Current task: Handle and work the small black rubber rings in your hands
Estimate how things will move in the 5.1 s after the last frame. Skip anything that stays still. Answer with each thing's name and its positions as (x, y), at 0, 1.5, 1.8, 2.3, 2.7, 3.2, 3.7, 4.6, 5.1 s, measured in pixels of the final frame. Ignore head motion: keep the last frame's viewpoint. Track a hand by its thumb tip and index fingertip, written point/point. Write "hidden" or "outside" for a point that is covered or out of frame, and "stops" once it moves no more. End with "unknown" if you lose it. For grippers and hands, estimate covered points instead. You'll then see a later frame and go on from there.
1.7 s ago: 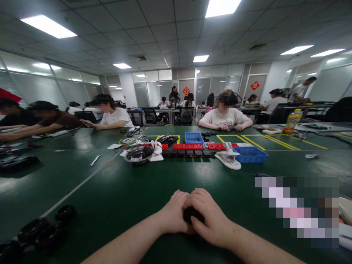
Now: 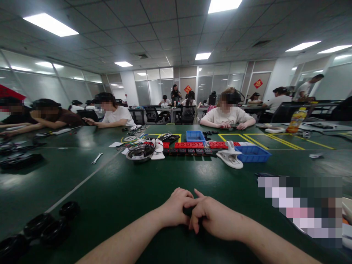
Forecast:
small black rubber ring: (189, 210) (196, 215) (195, 218) (196, 210) (198, 211) (192, 211) (193, 210) (198, 210) (191, 213)
left hand: (195, 229)/(196, 211) (200, 236)/(200, 210) (198, 240)/(200, 216) (204, 233)/(202, 202) (209, 231)/(200, 209) (197, 229)/(199, 209) (197, 231)/(200, 200) (204, 226)/(194, 207) (200, 232)/(202, 208)
right hand: (206, 221)/(197, 237) (204, 222)/(190, 216) (203, 230)/(192, 239) (196, 217)/(196, 201) (196, 213)/(199, 206) (202, 218)/(189, 212) (199, 200)/(193, 200) (192, 210)/(197, 204) (200, 220)/(193, 228)

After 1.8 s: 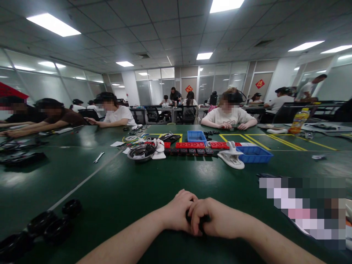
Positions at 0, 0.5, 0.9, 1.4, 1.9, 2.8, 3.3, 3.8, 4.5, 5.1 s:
small black rubber ring: (197, 218) (198, 210) (200, 211) (194, 210) (194, 209) (199, 210) (192, 213) (200, 210) (198, 211) (198, 213)
left hand: (200, 239)/(202, 216) (206, 232)/(203, 202) (210, 231)/(201, 209) (198, 229)/(200, 209) (199, 231)/(201, 200) (206, 226)/(196, 207) (201, 231)/(203, 208) (206, 235)/(201, 197) (201, 225)/(196, 206) (200, 225)/(199, 207)
right hand: (204, 229)/(194, 239) (198, 216)/(198, 200) (197, 213)/(201, 205) (204, 218)/(191, 211) (201, 200)/(195, 200) (193, 210)/(199, 204) (202, 220)/(195, 227) (200, 214)/(194, 198) (191, 214)/(195, 202) (197, 211)/(194, 206)

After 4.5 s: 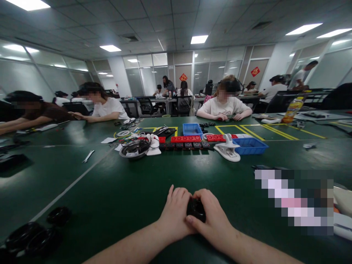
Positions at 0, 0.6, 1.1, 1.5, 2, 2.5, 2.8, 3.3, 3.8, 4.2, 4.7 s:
small black rubber ring: (196, 211) (196, 213) (191, 216) (201, 216) (198, 213) (194, 216) (191, 215) (198, 213) (199, 212) (198, 213) (190, 214)
left hand: (199, 224)/(193, 204) (198, 224)/(197, 206) (201, 233)/(201, 216) (205, 234)/(198, 193) (202, 224)/(198, 207) (198, 225)/(198, 211) (198, 227)/(200, 210) (205, 236)/(201, 197) (207, 232)/(197, 201) (200, 224)/(196, 211) (197, 227)/(199, 214)
right hand: (188, 215)/(193, 202) (195, 212)/(191, 207) (203, 227)/(200, 239) (204, 214)/(196, 198) (194, 212)/(196, 206) (200, 219)/(191, 218) (203, 224)/(192, 234) (200, 216)/(194, 199) (191, 215)/(193, 201) (195, 215)/(198, 207) (206, 229)/(194, 230)

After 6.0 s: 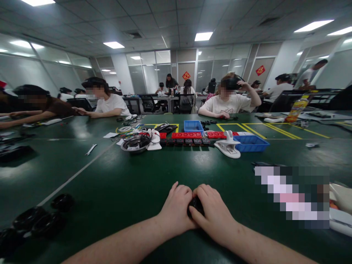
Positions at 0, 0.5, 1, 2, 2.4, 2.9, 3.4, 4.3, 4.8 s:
small black rubber ring: (196, 208) (188, 208) (194, 211) (194, 208) (187, 207) (193, 207) (194, 204) (190, 208) (195, 208)
left hand: (200, 220)/(198, 202) (194, 224)/(197, 205) (197, 226)/(199, 195) (195, 220)/(197, 202) (193, 222)/(195, 210) (197, 224)/(199, 191) (200, 217)/(195, 199) (195, 222)/(195, 208) (198, 230)/(201, 194)
right hand: (194, 207)/(194, 203) (201, 221)/(188, 224) (196, 218)/(185, 201) (193, 208)/(191, 203) (200, 222)/(194, 235) (194, 215)/(188, 198) (192, 203)/(192, 197) (204, 219)/(192, 217) (199, 214)/(190, 200)

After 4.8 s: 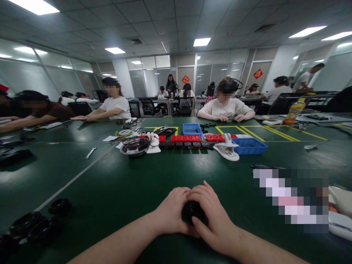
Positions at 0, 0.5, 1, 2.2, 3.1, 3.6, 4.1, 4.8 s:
small black rubber ring: (193, 213) (193, 210) (191, 211) (193, 210) (191, 211) (186, 213) (194, 214) (193, 212)
left hand: (197, 235)/(199, 198) (197, 225)/(195, 203) (192, 226)/(195, 206) (198, 225)/(193, 202) (192, 224)/(195, 206) (193, 231)/(195, 212) (203, 240)/(196, 202) (197, 227)/(196, 206)
right hand: (196, 218)/(188, 205) (189, 211)/(191, 202) (192, 213)/(187, 205) (187, 207)/(189, 204) (193, 214)/(184, 209) (198, 222)/(193, 235) (190, 215)/(191, 207) (190, 213)/(191, 208)

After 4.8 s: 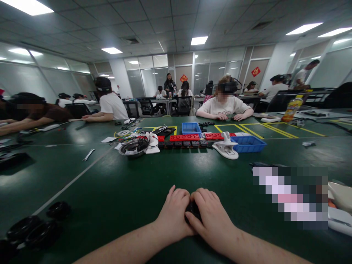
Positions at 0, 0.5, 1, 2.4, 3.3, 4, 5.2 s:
small black rubber ring: (193, 212) (186, 213) (190, 214) (185, 213) (193, 212) stops
left hand: (197, 227)/(196, 205) (193, 231)/(197, 215) (195, 234)/(199, 202) (192, 231)/(196, 213) (199, 231)/(197, 203) (197, 229)/(194, 206) (201, 240)/(196, 199)
right hand: (190, 212)/(191, 207) (199, 229)/(192, 240) (200, 224)/(189, 222) (197, 225)/(193, 236) (190, 214)/(188, 204) (191, 215)/(192, 208) (189, 217)/(188, 204)

